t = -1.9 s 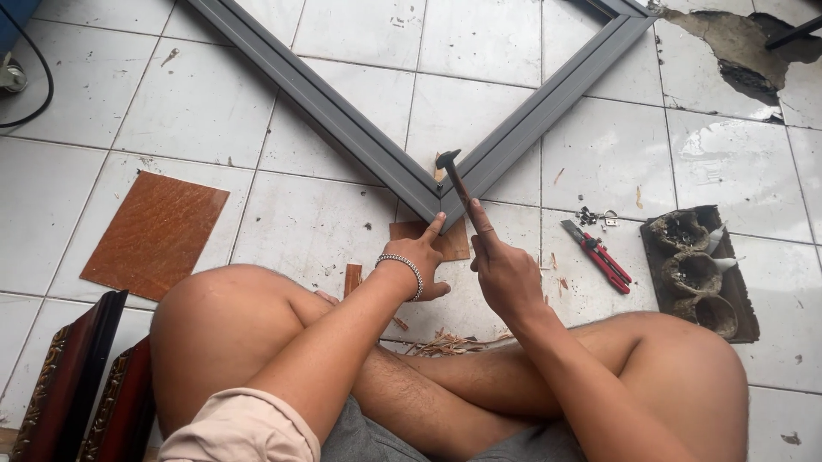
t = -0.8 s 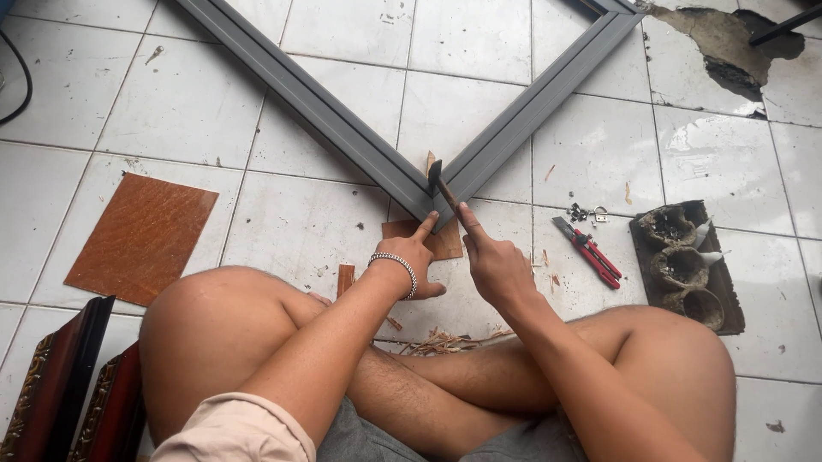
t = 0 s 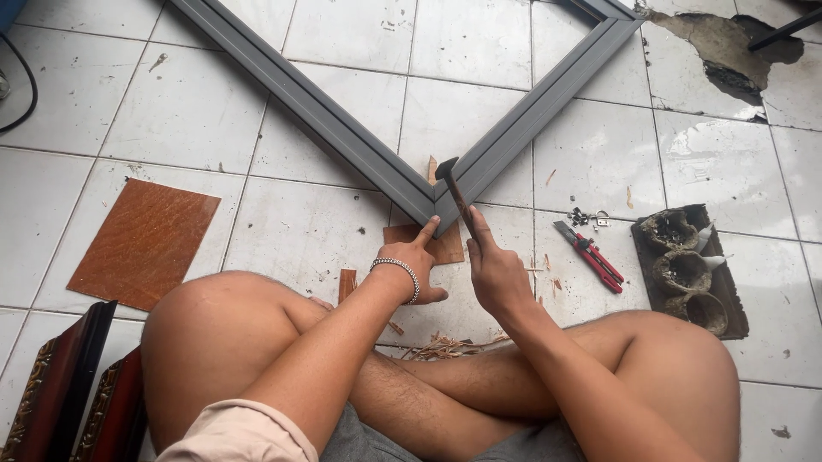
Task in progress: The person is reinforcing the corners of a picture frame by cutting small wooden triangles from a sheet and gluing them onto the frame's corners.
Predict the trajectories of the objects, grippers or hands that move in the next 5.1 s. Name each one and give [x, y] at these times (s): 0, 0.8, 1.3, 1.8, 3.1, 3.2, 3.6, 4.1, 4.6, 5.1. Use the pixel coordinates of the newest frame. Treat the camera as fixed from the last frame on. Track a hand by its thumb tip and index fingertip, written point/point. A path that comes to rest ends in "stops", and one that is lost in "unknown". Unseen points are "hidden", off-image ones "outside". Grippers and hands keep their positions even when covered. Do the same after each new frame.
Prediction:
small hammer with wooden handle: [465, 213] [504, 240] stops
red utility knife: [592, 257] [586, 249] [449, 232] [212, 195] [198, 183] [211, 199] [248, 244] [241, 174] [196, 181] [210, 217]
large brown plywood sheet: [145, 244] [145, 244] [106, 246] [206, 188] [240, 187] [242, 189] [250, 194] [251, 201] [223, 175] [132, 290]
left hand: [441, 292]/[426, 269] [421, 279]/[406, 251] [192, 223]/[163, 209] [231, 237]/[193, 203] [238, 237]/[199, 210] [237, 238]/[200, 211] [238, 238]/[205, 214] [214, 220]/[196, 248] [164, 190]/[165, 191] [162, 206]/[150, 180]
right hand: [473, 243]/[471, 210] [586, 267]/[601, 245] [456, 239]/[450, 224] [251, 185]/[264, 206] [234, 198]/[257, 202] [248, 213]/[271, 217] [281, 252]/[308, 256] [263, 178]/[280, 175] [234, 171]/[249, 178] [230, 227]/[249, 226]

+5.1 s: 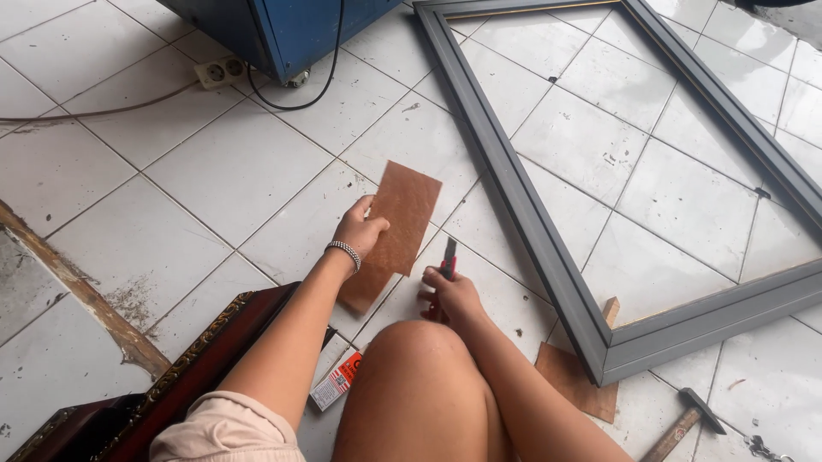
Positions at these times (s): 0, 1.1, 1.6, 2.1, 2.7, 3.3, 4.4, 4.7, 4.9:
red utility knife: [446, 269] [440, 229] [438, 228] [455, 300] [504, 245] [497, 252] [451, 236] [458, 262] [464, 295]
small rectangular brown plywood piece: [402, 217] [439, 246] [433, 246] [435, 248] [447, 263] [368, 263] stops
left hand: [390, 231]/[388, 204] [425, 268]/[424, 242] [423, 272]/[420, 249] [424, 275]/[415, 250] [438, 258]/[436, 255] [428, 273]/[434, 248] [438, 271]/[433, 253] stops
right hand: [425, 270]/[431, 273] [434, 236]/[446, 250] [443, 263]/[453, 277] [453, 320]/[462, 335] [483, 257]/[492, 258] [494, 246]/[484, 260] [445, 243]/[452, 254] [452, 271]/[462, 284] [462, 303]/[470, 317]

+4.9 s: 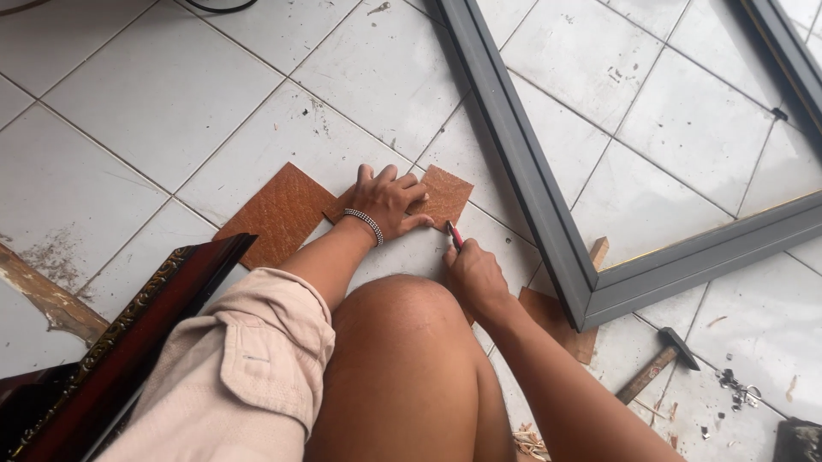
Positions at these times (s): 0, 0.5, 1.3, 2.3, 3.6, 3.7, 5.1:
red utility knife: [456, 240] [498, 258] [461, 173] [461, 215] [699, 410] [690, 412] [646, 413]
plywood triangle: [441, 198] [446, 178] [441, 199] [453, 193] [620, 390] [600, 388] [562, 338]
plywood triangle: hidden hidden hidden hidden [650, 406] [641, 411] [715, 447]
left hand: [428, 217]/[418, 198] [443, 195]/[442, 186] [443, 211]/[434, 195] [434, 208]/[426, 189] [616, 385]/[622, 369] [598, 376]/[604, 366] [570, 331]/[549, 335]
right hand: [454, 249]/[462, 263] [492, 266]/[490, 283] [452, 179]/[459, 195] [458, 226]/[467, 239] [660, 418]/[668, 408] [654, 421]/[660, 409] [652, 421]/[622, 418]

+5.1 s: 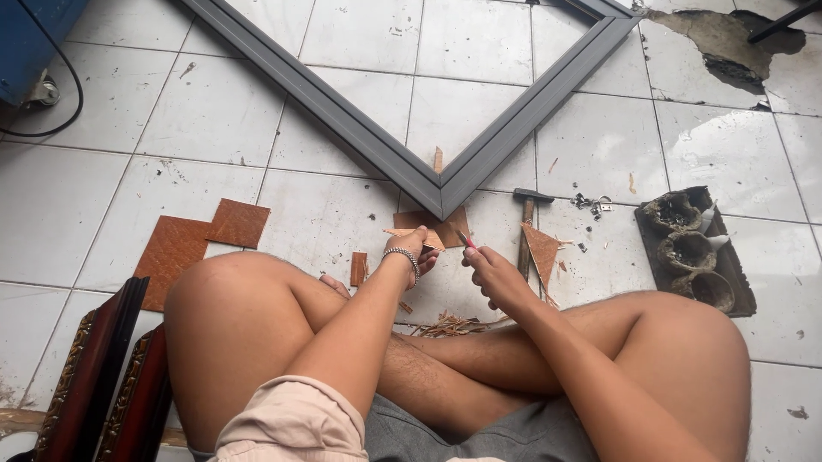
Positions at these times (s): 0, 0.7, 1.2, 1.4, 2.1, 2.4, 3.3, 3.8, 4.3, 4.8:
red utility knife: [471, 248] [469, 268] [467, 269] [467, 267] [467, 267] [467, 267] [466, 266] [469, 261] [465, 269] [465, 269]
right hand: [471, 249]/[466, 263] [467, 268]/[478, 280] [465, 269]/[476, 280] [464, 269]/[476, 279] [464, 270]/[476, 280] [463, 269]/[476, 280] [464, 268]/[476, 279] [467, 264]/[484, 277] [464, 270]/[476, 285] [462, 270]/[476, 285]

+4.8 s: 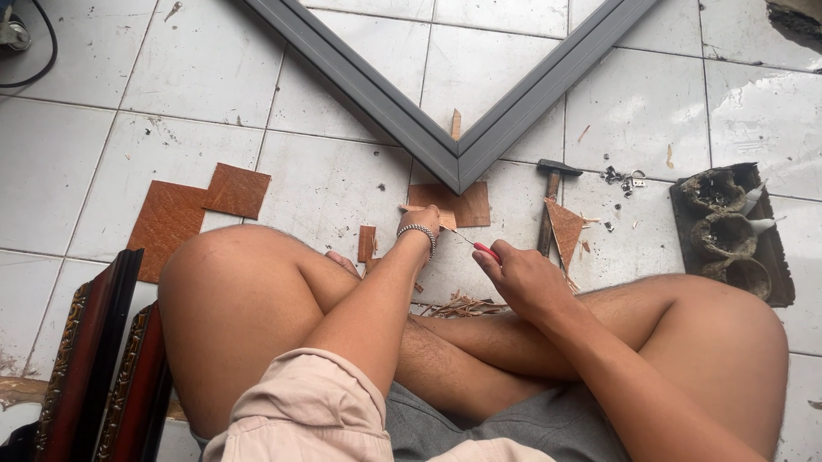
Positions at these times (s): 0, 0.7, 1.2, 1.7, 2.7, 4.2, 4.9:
red utility knife: [484, 250] [475, 235] [478, 242] [469, 228] [518, 228] [484, 251] [485, 255]
plywood triangle: [439, 218] [440, 218] [441, 216] [439, 219] [471, 215] [445, 230] [447, 234]
left hand: [444, 217]/[434, 228] [443, 219]/[435, 227] [443, 217]/[434, 227] [444, 220]/[435, 228] [497, 213]/[481, 241] [446, 230]/[436, 240] [449, 235]/[439, 243]
right hand: [482, 252]/[495, 268] [477, 235]/[491, 249] [476, 242]/[489, 258] [468, 231]/[485, 246] [502, 229]/[502, 250] [478, 253]/[498, 270] [478, 257]/[495, 276]

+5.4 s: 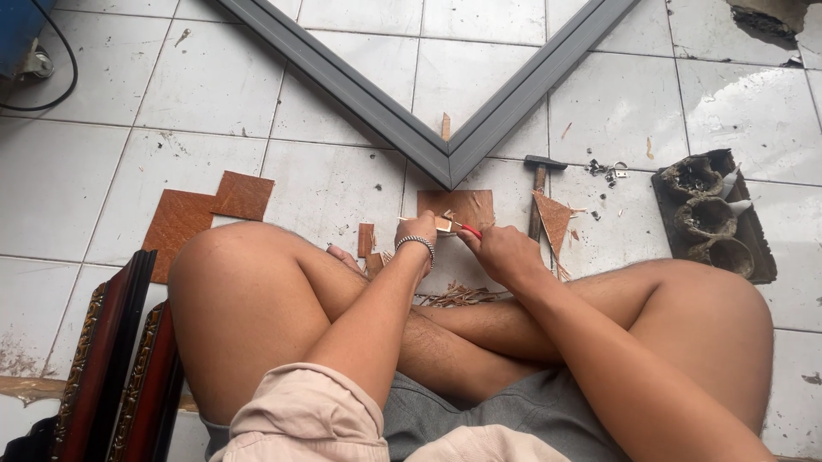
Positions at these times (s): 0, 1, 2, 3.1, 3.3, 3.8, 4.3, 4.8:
red utility knife: [470, 231] [478, 234] [492, 267] stops
plywood triangle: [438, 223] [439, 224] [513, 208] [493, 166] [489, 162] [450, 153] [446, 127] [445, 144]
small white glue bottle: [728, 181] [728, 181] [728, 181] [756, 198] [751, 167] [501, 183] [474, 158] [527, 61]
left hand: [439, 220]/[431, 231] [438, 221]/[434, 230] [519, 210]/[505, 219] [495, 180]/[483, 174] [492, 177]/[483, 171] [450, 153]/[455, 169] [452, 123]/[463, 143] [445, 140]/[451, 154]
right hand: [464, 231]/[484, 247] [469, 233]/[490, 253] [589, 166]/[586, 187] [784, 180]/[803, 163] [807, 147]/outside [529, 153]/[531, 99] [453, 159]/[463, 130] [501, 41]/[513, 11]

